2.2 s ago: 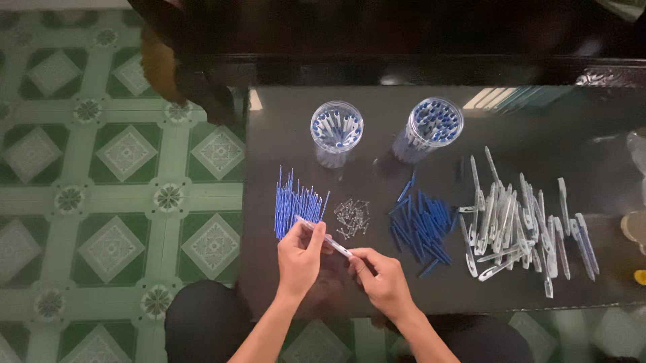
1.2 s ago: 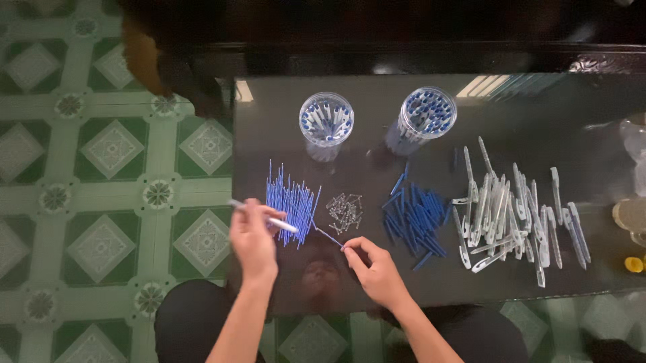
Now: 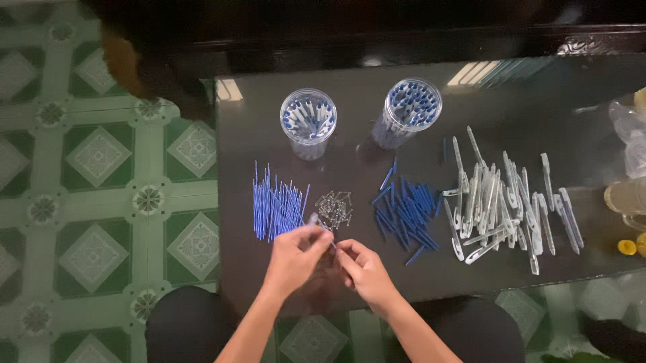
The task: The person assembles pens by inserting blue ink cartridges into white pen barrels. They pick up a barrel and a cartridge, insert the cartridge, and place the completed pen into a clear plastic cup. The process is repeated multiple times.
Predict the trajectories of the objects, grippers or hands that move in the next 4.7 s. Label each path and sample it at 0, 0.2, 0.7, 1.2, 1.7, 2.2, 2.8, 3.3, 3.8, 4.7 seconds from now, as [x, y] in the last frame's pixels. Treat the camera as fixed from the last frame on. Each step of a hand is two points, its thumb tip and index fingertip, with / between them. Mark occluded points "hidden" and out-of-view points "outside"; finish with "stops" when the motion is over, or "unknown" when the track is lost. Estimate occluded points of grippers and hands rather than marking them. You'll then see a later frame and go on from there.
translucent white pen barrel: [319, 228] [257, 206] [269, 213] [340, 223] [498, 208] hidden hidden hidden hidden hidden
translucent white pen barrel: hidden hidden hidden hidden hidden hidden [332, 145] [348, 228] [317, 227] [280, 211]
thin blue ink cartridge: [331, 243] [280, 219] hidden hidden hidden hidden hidden hidden hidden hidden
left hand: [329, 236]/[332, 240] [278, 208]/[280, 207] [269, 217]/[289, 209] [330, 242]/[335, 230] [314, 115]/[313, 111] [329, 112]/[327, 102] [287, 144]/[288, 153] [344, 252]/[345, 236] [318, 222]/[321, 226] [276, 204]/[282, 208]
right hand: [336, 251]/[332, 257] [335, 253]/[330, 261] [395, 224]/[382, 211] [358, 240]/[353, 232] [491, 209]/[505, 202] [486, 202]/[492, 202] [412, 214]/[408, 209] [353, 247]/[342, 250] [345, 253]/[346, 270] [346, 259]/[338, 258]

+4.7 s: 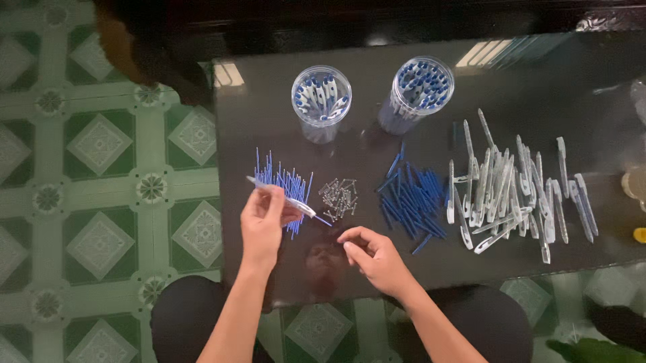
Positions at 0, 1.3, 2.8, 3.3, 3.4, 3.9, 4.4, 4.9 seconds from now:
translucent white pen barrel: [282, 197] [271, 191] [268, 188] [409, 207] [477, 183] hidden hidden hidden
translucent white pen barrel: hidden hidden hidden hidden hidden hidden [304, 78] [349, 215]
thin blue ink cartridge: [321, 220] [345, 217] hidden hidden hidden hidden hidden hidden
left hand: [277, 190]/[283, 194] [278, 189]/[280, 184] [284, 194]/[270, 202] [358, 241]/[352, 212] [333, 212]/[338, 198] [298, 94]/[303, 86] [295, 87]/[284, 78] [348, 250]/[338, 253]
right hand: [349, 246]/[341, 244] [352, 235]/[345, 234] [412, 196]/[413, 186] [413, 201]/[397, 204] [490, 182]/[469, 180] [511, 197]/[522, 187] [501, 185]/[494, 181] [351, 236]/[340, 235]

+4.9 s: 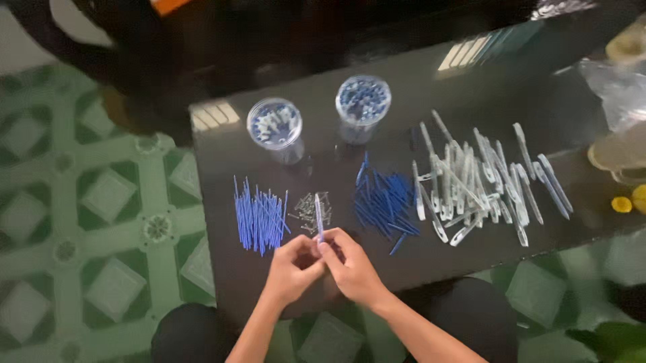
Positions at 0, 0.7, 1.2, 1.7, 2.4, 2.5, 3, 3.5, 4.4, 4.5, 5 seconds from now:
translucent white pen barrel: [320, 224] [301, 235] [302, 273] [283, 275] [260, 272] [264, 275] [262, 267] [236, 246] [281, 266] [265, 240] [301, 252]
thin blue ink cartridge: hidden hidden hidden hidden hidden hidden [300, 292] [309, 281] [300, 278] [284, 256] hidden
left hand: [325, 258]/[315, 261] [301, 236]/[306, 232] [304, 274]/[309, 273] [281, 275]/[285, 275] [262, 268]/[265, 274] [264, 273]/[268, 271] [261, 266]/[263, 264] [229, 240]/[234, 240] [302, 271]/[301, 271] [289, 245]/[285, 248] [292, 265]/[298, 258]
right hand: [322, 243]/[314, 244] [327, 248]/[329, 267] [338, 280]/[342, 298] [328, 304]/[333, 314] [315, 310]/[320, 313] [310, 314]/[315, 308] [313, 307]/[304, 303] [324, 296]/[317, 299] [320, 302]/[310, 306] [329, 303]/[320, 305] [337, 259]/[336, 253]

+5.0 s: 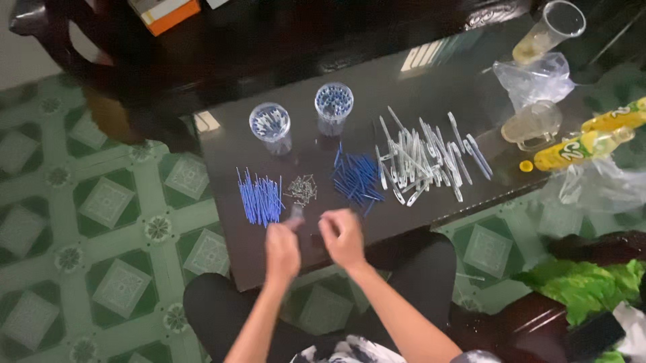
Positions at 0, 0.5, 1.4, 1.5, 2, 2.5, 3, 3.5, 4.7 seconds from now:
translucent white pen barrel: [294, 220] [403, 172] hidden hidden hidden hidden hidden hidden hidden
translucent white pen barrel: hidden hidden hidden [262, 112] [316, 236] [296, 242] [295, 242] [288, 232] [257, 190]
left hand: [288, 230]/[292, 225] [274, 164]/[274, 165] [249, 115]/[250, 121] [234, 111]/[241, 112] [310, 262]/[315, 258] [300, 244]/[306, 243] [300, 242]/[306, 247] [287, 229]/[290, 229] [261, 189]/[268, 191]
right hand: [322, 220]/[321, 216] [392, 178]/[400, 177] [391, 190]/[393, 192] [391, 188]/[392, 190] [315, 250]/[313, 263] [320, 255]/[317, 273] [314, 257]/[311, 263] [308, 251]/[306, 249] [328, 241]/[320, 247]

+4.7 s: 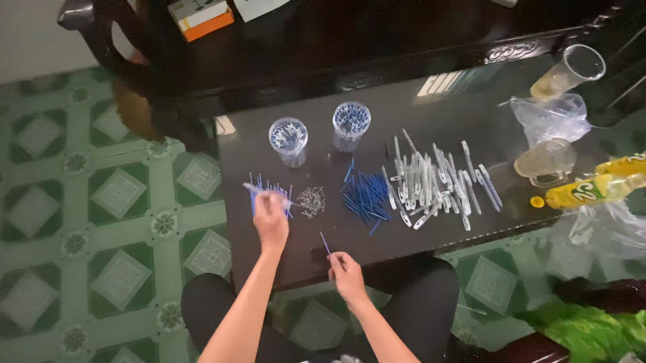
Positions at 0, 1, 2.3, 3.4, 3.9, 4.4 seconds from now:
clear plastic jar: [289, 141] [289, 141] [295, 143] [300, 152] [317, 136] [411, 165]
bunch of blue and white pens: [289, 138] [289, 138] [296, 142] [296, 152] [287, 154] [298, 152]
translucent white pen barrel: [268, 196] [303, 236] hidden hidden hidden hidden
left hand: [273, 196]/[279, 198] [300, 248]/[310, 243] [303, 119]/[287, 120] [259, 137]/[285, 143] [272, 138]/[272, 142] [280, 145]/[275, 138]
right hand: [333, 254]/[324, 260] [349, 228]/[348, 225] [367, 271]/[362, 266] [307, 142]/[327, 140] [305, 145]/[337, 112] [433, 166]/[454, 167]

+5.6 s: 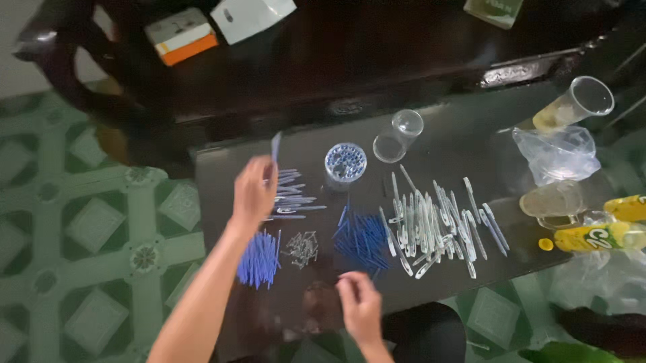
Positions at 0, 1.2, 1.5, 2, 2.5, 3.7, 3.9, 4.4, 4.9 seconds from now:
translucent white pen barrel: [275, 154] [277, 305] [258, 292] [286, 298] [273, 276] [293, 264] [337, 294] [412, 229] hidden
thin blue ink cartridge: hidden hidden [306, 314] [309, 318] [322, 313] hidden hidden hidden hidden
left hand: [273, 167]/[274, 164] [285, 306]/[283, 303] [267, 295]/[265, 294] [301, 305]/[296, 305] [280, 283]/[285, 288] [299, 279]/[296, 280] [335, 321]/[334, 313] [272, 300]/[274, 296] [273, 219]/[273, 220]
right hand: [344, 282]/[339, 280] [308, 328]/[305, 322] [321, 328]/[316, 331] [319, 327]/[314, 337] [331, 327]/[321, 332] [327, 324]/[319, 323] [332, 299]/[328, 303] [409, 231]/[410, 234] [378, 254]/[380, 237]

